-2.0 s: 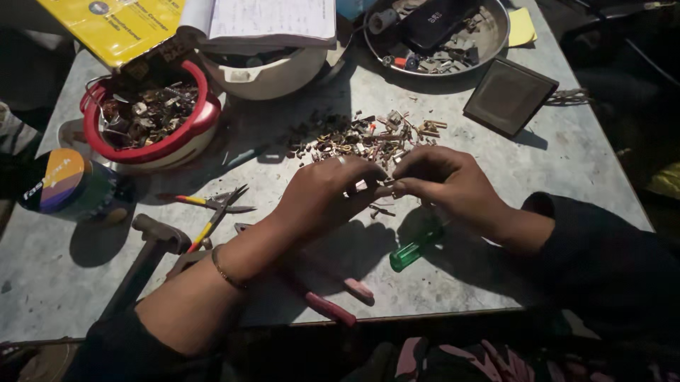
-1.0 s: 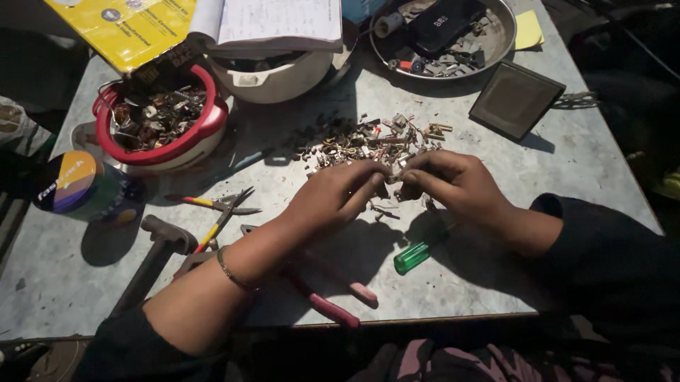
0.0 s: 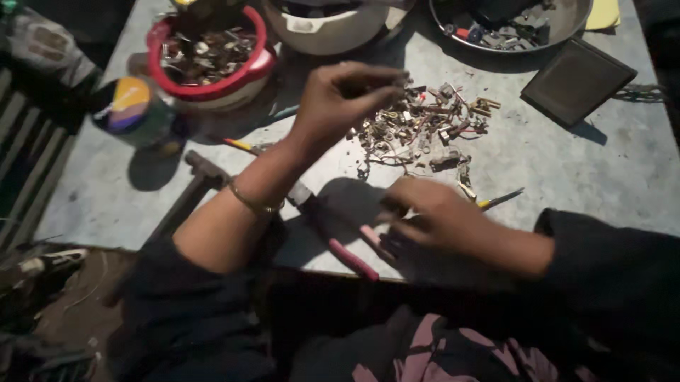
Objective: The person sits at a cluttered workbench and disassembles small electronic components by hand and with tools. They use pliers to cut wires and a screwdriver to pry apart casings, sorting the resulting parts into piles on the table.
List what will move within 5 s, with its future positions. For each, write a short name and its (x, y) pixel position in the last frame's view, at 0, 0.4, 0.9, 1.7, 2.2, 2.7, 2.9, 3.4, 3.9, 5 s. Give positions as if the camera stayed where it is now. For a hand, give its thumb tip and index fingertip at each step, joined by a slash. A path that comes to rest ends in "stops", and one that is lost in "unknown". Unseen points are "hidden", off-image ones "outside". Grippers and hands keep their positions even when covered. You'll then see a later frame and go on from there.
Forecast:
pliers with pink and red handles: (335, 233) (338, 227) (419, 295) (400, 368) (398, 329) (396, 328) (396, 323) (415, 300) (405, 311) (472, 298)
small metal electrical component: (407, 82) (344, 81) (305, 287) (337, 346) (346, 302) (337, 295) (341, 289) (357, 246) (344, 264) (412, 224)
left hand: (395, 93)/(400, 74) (335, 98)/(336, 86) (298, 297)/(301, 275) (334, 360)/(326, 338) (346, 330)/(336, 318) (335, 317)/(344, 318) (341, 315)/(347, 310) (266, 311)/(259, 291) (330, 320)/(303, 290) (376, 338)/(369, 293)
right hand: (390, 220)/(389, 204) (359, 233)/(367, 223) (420, 318)/(405, 282) outside/(374, 354) outside/(370, 333) (403, 376)/(384, 326) (409, 370)/(379, 321) (415, 347)/(394, 304) (413, 363)/(383, 316) (466, 353)/(456, 319)

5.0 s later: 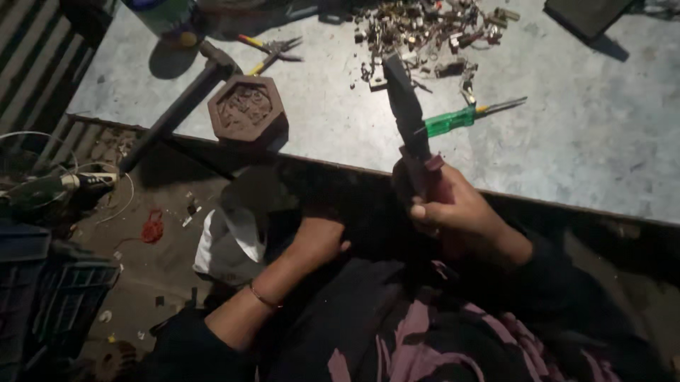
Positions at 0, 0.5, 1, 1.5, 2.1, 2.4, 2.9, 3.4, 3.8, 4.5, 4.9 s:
pliers with pink and red handles: (427, 164) (390, 173) (364, 204) (359, 195) (367, 184) (366, 190) (365, 193) (356, 188) (346, 207) (350, 201) (351, 198)
dark green patterned cloth: hidden (298, 213) (316, 189) (316, 189) (334, 198) (326, 196) (327, 196) (319, 185) (302, 183) (306, 191) (304, 188)
small metal electrical component: (379, 86) (335, 115) hidden hidden hidden hidden hidden hidden hidden hidden hidden
left hand: (350, 242)/(349, 200) (254, 194)/(254, 172) (313, 181)/(281, 154) (314, 164)/(321, 152) (326, 158)/(341, 156) (304, 157)/(317, 133) (309, 162)/(321, 145) (303, 154)/(313, 138) (285, 161)/(301, 144) (284, 153)/(290, 147) (280, 155)/(300, 145)
right hand: (414, 211)/(412, 190) (389, 212)/(377, 170) (375, 247)/(352, 204) (367, 233)/(352, 177) (376, 205)/(380, 157) (378, 227)/(364, 171) (371, 226)/(367, 168) (365, 220)/(351, 179) (360, 225)/(342, 192) (360, 241)/(343, 188) (360, 234)/(354, 174)

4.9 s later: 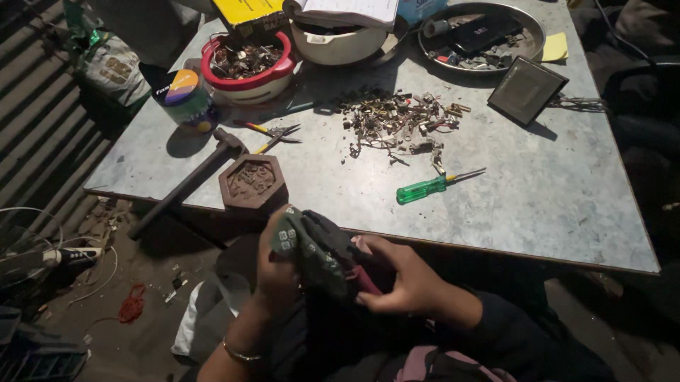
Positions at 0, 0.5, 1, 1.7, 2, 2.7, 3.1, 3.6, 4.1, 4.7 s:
pliers with pink and red handles: (353, 265) (366, 252) (366, 255) (368, 251) (372, 248) (376, 261) (354, 188) (346, 181) stops
dark green patterned cloth: (310, 258) (313, 267) (307, 278) (302, 271) (302, 270) (293, 268) (304, 274) (325, 243) (351, 202) (332, 212)
green-handled screwdriver: (436, 185) (436, 185) (436, 185) (436, 185) (436, 185) (436, 185) (447, 175) (430, 175) stops
small metal electrical component: hidden hidden hidden hidden (294, 224) (284, 223) (286, 230) hidden hidden (318, 178)
left hand: (289, 228)/(306, 219) (309, 253)/(308, 224) (294, 267)/(304, 256) (291, 267)/(305, 253) (290, 262)/(296, 238) (275, 248)/(285, 228) (284, 245)/(295, 237) (322, 234)/(327, 218) (354, 192)/(359, 189) (324, 190)/(329, 186)
right hand: (363, 300)/(355, 243) (378, 277)/(372, 224) (372, 276)/(363, 226) (368, 277)/(350, 224) (367, 277)/(352, 225) (378, 285)/(358, 235) (350, 209)/(347, 177) (344, 221)/(343, 217) (375, 196)/(367, 179) (363, 191)/(346, 160)

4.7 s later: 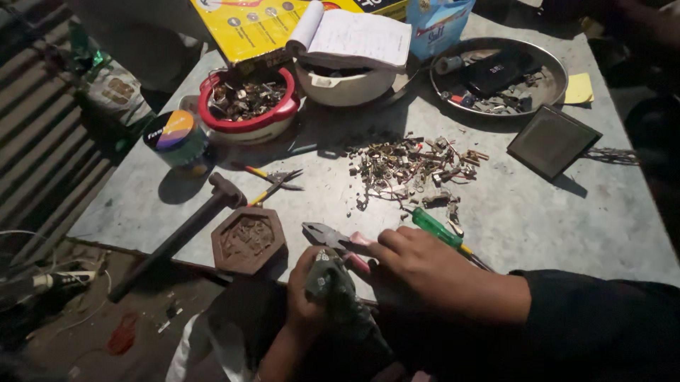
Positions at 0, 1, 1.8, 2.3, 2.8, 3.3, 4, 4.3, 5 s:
pliers with pink and red handles: (353, 248) (407, 313) (362, 330) (373, 321) (364, 327) (351, 339) (358, 332) (361, 337) (370, 331)
dark green patterned cloth: (340, 295) (324, 309) (309, 327) (309, 327) (321, 342) (321, 356) (326, 368) (329, 362) (321, 369)
small metal electrical component: (324, 253) (310, 262) (317, 270) (322, 275) (303, 269) hidden hidden hidden hidden
left hand: (331, 269)/(337, 260) (313, 273)/(323, 270) (300, 300)/(311, 295) (301, 289)/(304, 294) (311, 287)/(298, 263) (297, 297)/(316, 295) (293, 311)/(317, 297) (304, 297)/(313, 296) (289, 299)/(332, 309)
right hand: (377, 275)/(358, 238) (406, 341)/(396, 301) outside/(353, 327) outside/(364, 316) outside/(356, 316) outside/(351, 325) outside/(358, 318) outside/(348, 328) (374, 372)/(368, 310)

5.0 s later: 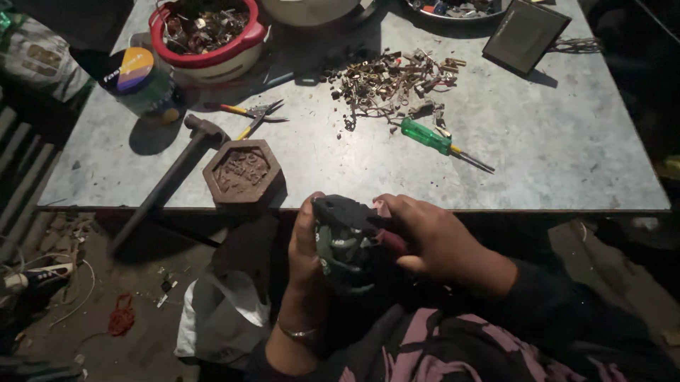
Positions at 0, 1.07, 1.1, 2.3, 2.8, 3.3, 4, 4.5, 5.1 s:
pliers with pink and red handles: (380, 227) (380, 162) (380, 161) (395, 141) (398, 148) stops
dark green patterned cloth: (345, 258) (299, 253) (295, 258) hidden hidden hidden hidden hidden hidden
left hand: (305, 204)/(346, 207) (194, 219)/(202, 237) (195, 222)/(197, 240) (365, 78)/(389, 63) (369, 76)/(383, 54) (396, 101)/(419, 74) (386, 94)/(402, 73) (375, 95)/(398, 69) (383, 95)/(397, 70)
right hand: (391, 255)/(380, 202) (392, 189)/(377, 143) (389, 186)/(375, 143) (414, 160)/(389, 112) (419, 122)/(408, 98) (424, 106)/(417, 86) (430, 104)/(416, 81) (439, 86)/(432, 68) (501, 37)/(502, 34)

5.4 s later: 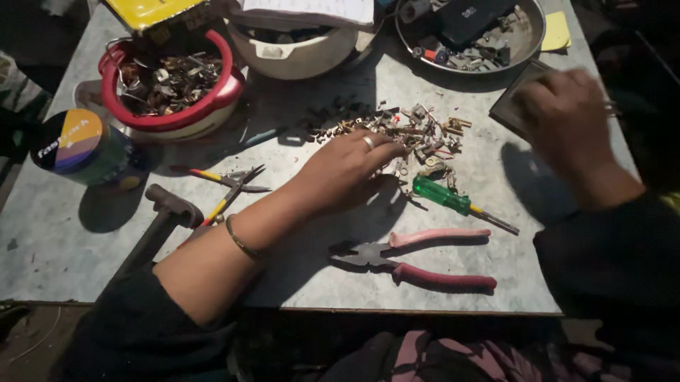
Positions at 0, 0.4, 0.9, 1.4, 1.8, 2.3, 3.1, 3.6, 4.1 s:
pile of small metal scraps and wires: (398, 136) (398, 136) (398, 136) (382, 148) (385, 148) (391, 154) (379, 146) (386, 147) (396, 150)
blue pen: (258, 139) (258, 139) (258, 139) (230, 142) (243, 150) stops
left hand: (387, 182)/(404, 152) (395, 178)/(403, 161) (198, 85)/(200, 59) (320, 139)/(312, 120) (347, 128)/(331, 92) (362, 134)/(370, 114) (368, 205)/(384, 187) (374, 200)/(385, 186) (387, 171)/(387, 138)
right hand: (509, 118)/(512, 107) (433, 189)/(426, 164) (445, 180)/(436, 160) (440, 179)/(435, 148) (437, 167)/(431, 130) (434, 153)/(418, 119) (419, 161)/(403, 143) (425, 150)/(427, 138) (428, 144)/(424, 129)

